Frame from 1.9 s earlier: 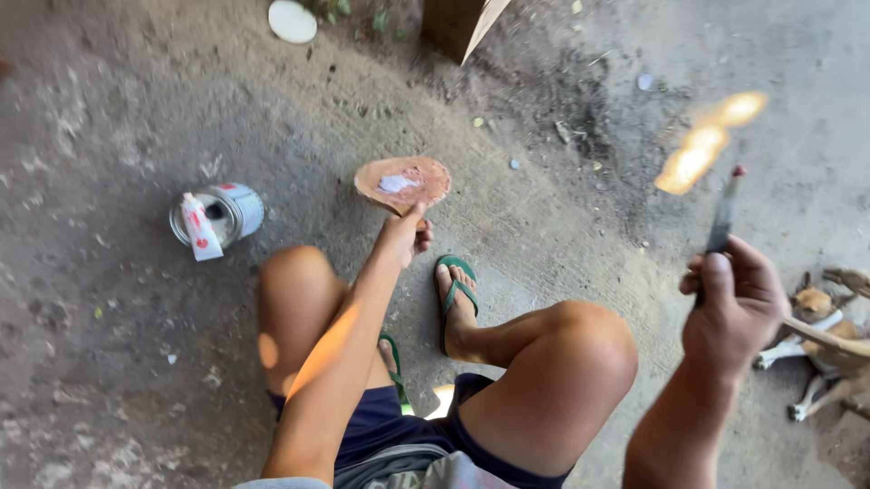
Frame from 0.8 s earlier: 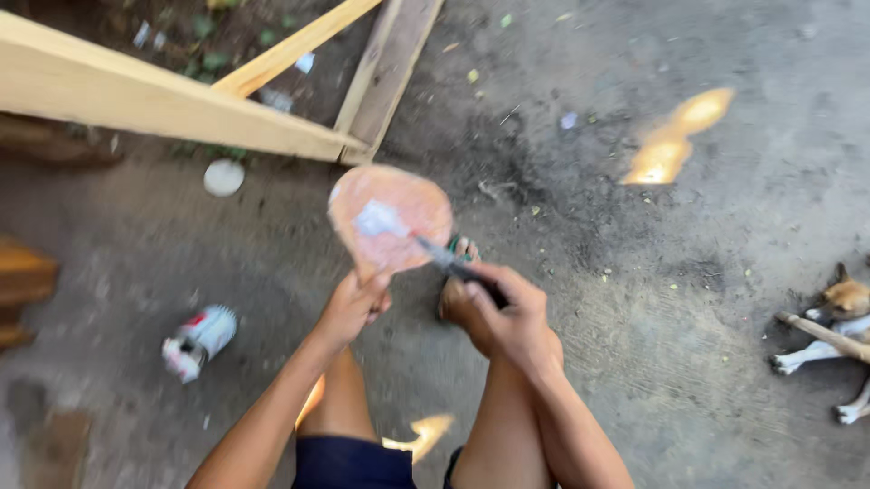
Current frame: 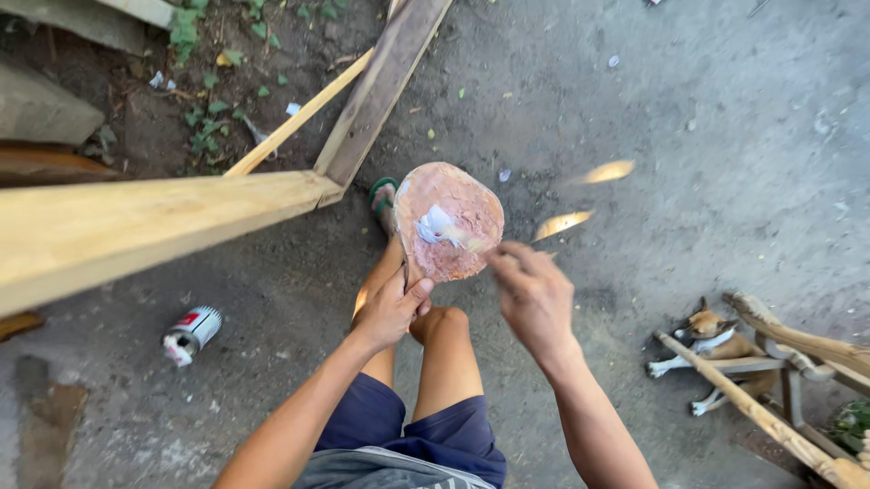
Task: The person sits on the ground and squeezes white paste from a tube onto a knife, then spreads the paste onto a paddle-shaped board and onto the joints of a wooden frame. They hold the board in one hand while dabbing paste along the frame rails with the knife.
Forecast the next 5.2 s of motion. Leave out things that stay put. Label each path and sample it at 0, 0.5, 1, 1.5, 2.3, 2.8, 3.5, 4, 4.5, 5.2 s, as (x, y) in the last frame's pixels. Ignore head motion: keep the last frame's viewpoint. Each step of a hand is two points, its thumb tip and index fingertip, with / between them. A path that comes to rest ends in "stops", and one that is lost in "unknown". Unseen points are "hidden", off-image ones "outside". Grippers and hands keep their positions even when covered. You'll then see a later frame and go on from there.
pink paddle-shaped mixing board: (447, 223) (437, 155) (427, 65) (452, 8) (475, 91) (507, 8) outside (451, 7) outside outside
black-handled knife: (484, 250) (446, 162) (452, 55) outside (526, 62) outside outside outside outside outside
left hand: (427, 282)/(427, 287) (426, 215)/(430, 226) (430, 123)/(439, 130) (469, 74)/(482, 83) (517, 139)/(521, 144) (560, 63)/(557, 67) outside/(519, 11) (492, 35)/(496, 46) (464, 18)/(463, 20) outside/(466, 3)
right hand: (504, 270)/(490, 256) (470, 178)/(456, 160) (477, 61)/(456, 45) outside (557, 48)/(533, 51) outside outside outside outside outside

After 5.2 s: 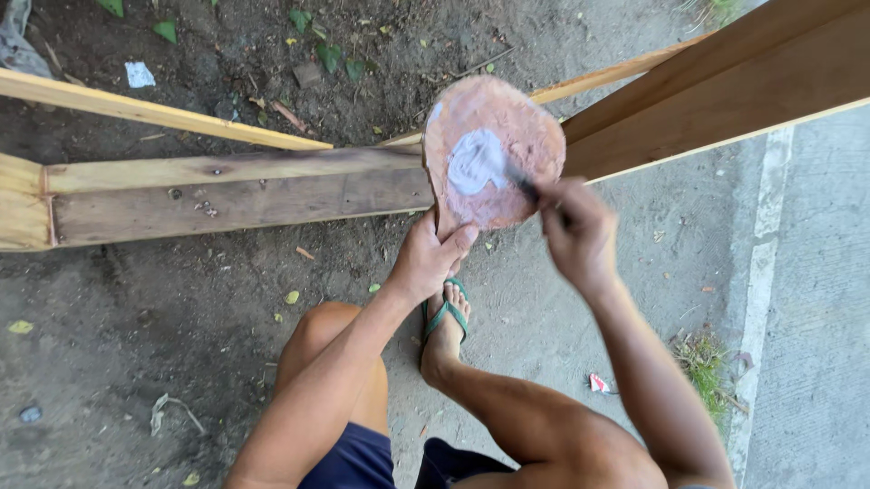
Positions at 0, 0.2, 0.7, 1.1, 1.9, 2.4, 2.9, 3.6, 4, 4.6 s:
pink paddle-shaped mixing board: (492, 153) (477, 187) (454, 207) (451, 210) stops
black-handled knife: (526, 185) (500, 236) (469, 234) (464, 235) (459, 229) (467, 244) (475, 238) (477, 222) (470, 231) (460, 237)
left hand: (474, 230)/(465, 231) (463, 248)/(456, 251) (450, 250)/(438, 252) (439, 257)/(408, 251) (434, 260)/(401, 251) (435, 262)/(401, 256) (434, 266)/(401, 256) (432, 267)/(403, 260) (431, 268)/(402, 263) (431, 268)/(398, 258)
right hand: (545, 203)/(537, 187) (517, 249)/(509, 238) (487, 245)/(479, 237) (486, 246)/(473, 234) (477, 234)/(470, 223) (478, 256)/(476, 245) (482, 248)/(476, 233) (486, 245)/(474, 236) (483, 243)/(472, 236) (476, 249)/(464, 237)

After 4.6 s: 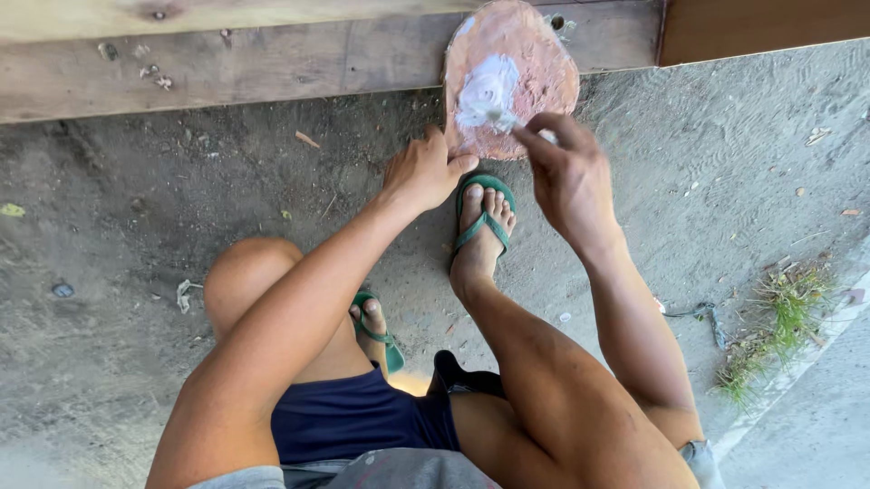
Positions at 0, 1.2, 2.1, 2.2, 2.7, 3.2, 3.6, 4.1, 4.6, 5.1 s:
pink paddle-shaped mixing board: (510, 82) (505, 85) (505, 86) (505, 85) (503, 85) (503, 86) (504, 87) (506, 86) (510, 97) (506, 118)
black-handled knife: (519, 128) (516, 119) (520, 131) (513, 135) (493, 158) (509, 128) (519, 113) (503, 122) (523, 121) (531, 114)
right hand: (541, 147)/(525, 128) (534, 139)/(531, 115) (537, 152)/(535, 127) (530, 156)/(528, 132) (510, 171)/(500, 149) (539, 144)/(526, 132) (535, 142)/(523, 127) (544, 136)/(528, 125) (552, 141)/(532, 120) (556, 137)/(535, 126)

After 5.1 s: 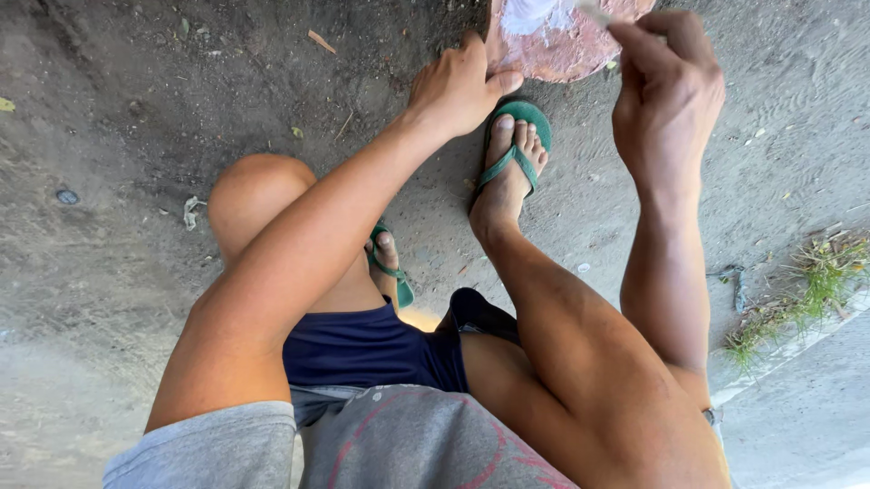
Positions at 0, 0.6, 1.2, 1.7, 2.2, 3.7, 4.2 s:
pink paddle-shaped mixing board: (560, 27) (548, 26) (556, 29) (558, 22) (548, 31) (566, 42) (530, 36)
black-handled knife: (598, 16) (606, 14) (596, 12) (590, 10) (566, 32) (651, 52) (670, 69)
left hand: (516, 77)/(476, 59) (513, 78)/(470, 55) (513, 76)/(469, 54) (512, 71)/(470, 47) (510, 72)/(470, 44) (524, 75)/(494, 42) (488, 56)/(479, 26)
right hand: (624, 49)/(601, 32) (627, 25)/(616, 0) (620, 57)/(597, 35) (632, 45)/(608, 20) (599, 51)/(591, 24) (661, 69)/(661, 52) (683, 79)/(664, 64)

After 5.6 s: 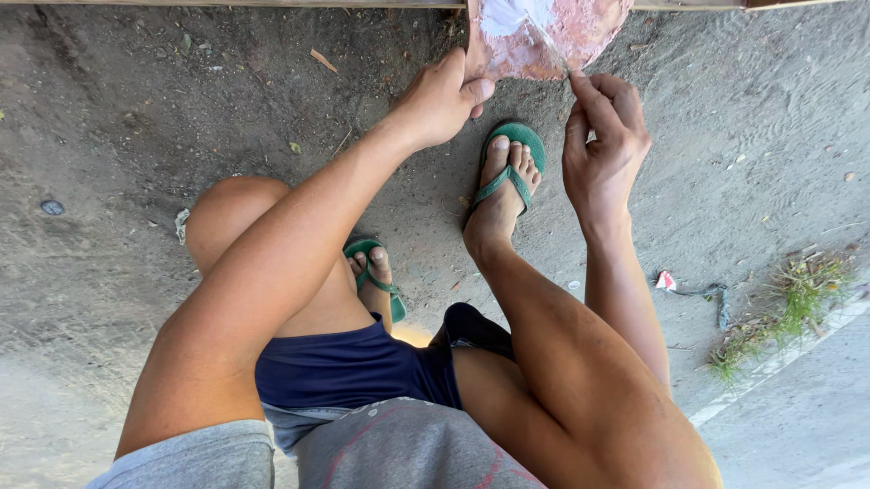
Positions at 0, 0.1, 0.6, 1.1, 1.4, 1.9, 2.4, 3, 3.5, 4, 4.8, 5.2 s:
pink paddle-shaped mixing board: (546, 30) (547, 25) (551, 23) (551, 24) (541, 16) (506, 23) (507, 24) (515, 28) (517, 29) (512, 37) stops
black-handled knife: (559, 57) (555, 57) (547, 58) (519, 74) (648, 30) (661, 7) (660, 15) (676, 11) (676, 10) (693, 19) (720, 32) (690, 31)
left hand: (489, 79)/(473, 81) (488, 81)/(471, 82) (491, 82)/(467, 79) (495, 88)/(471, 84) (482, 75)/(467, 74) (451, 77)/(435, 70) (447, 79)/(431, 72) (452, 80)/(431, 76) stops
right hand: (580, 101)/(573, 76) (577, 100)/(572, 76) (568, 96)/(561, 72) (541, 92)/(533, 69) (656, 69)/(657, 39) (666, 34)/outside (662, 57)/(666, 21) (686, 46)/(679, 17) (688, 42)/(682, 12) (680, 42)/(664, 6) (696, 46)/(686, 4) (670, 47)/(662, 5)

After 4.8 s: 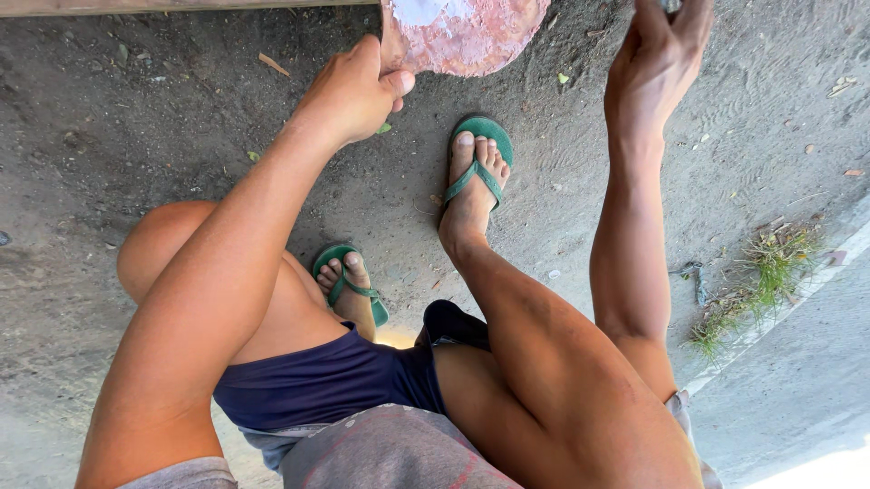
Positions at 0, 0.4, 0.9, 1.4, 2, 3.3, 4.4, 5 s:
pink paddle-shaped mixing board: (462, 26) (463, 26) (465, 20) outside outside (465, 2) (463, 5) (456, 2)
black-handled knife: (670, 7) (640, 7) (600, 8) (489, 37) (470, 66) outside outside outside
right hand: (648, 22)/outside (622, 25)/outside (621, 38)/(613, 5) (516, 74)/(504, 46) (501, 82)/(487, 58) (616, 32)/outside (648, 14)/outside (637, 19)/outside

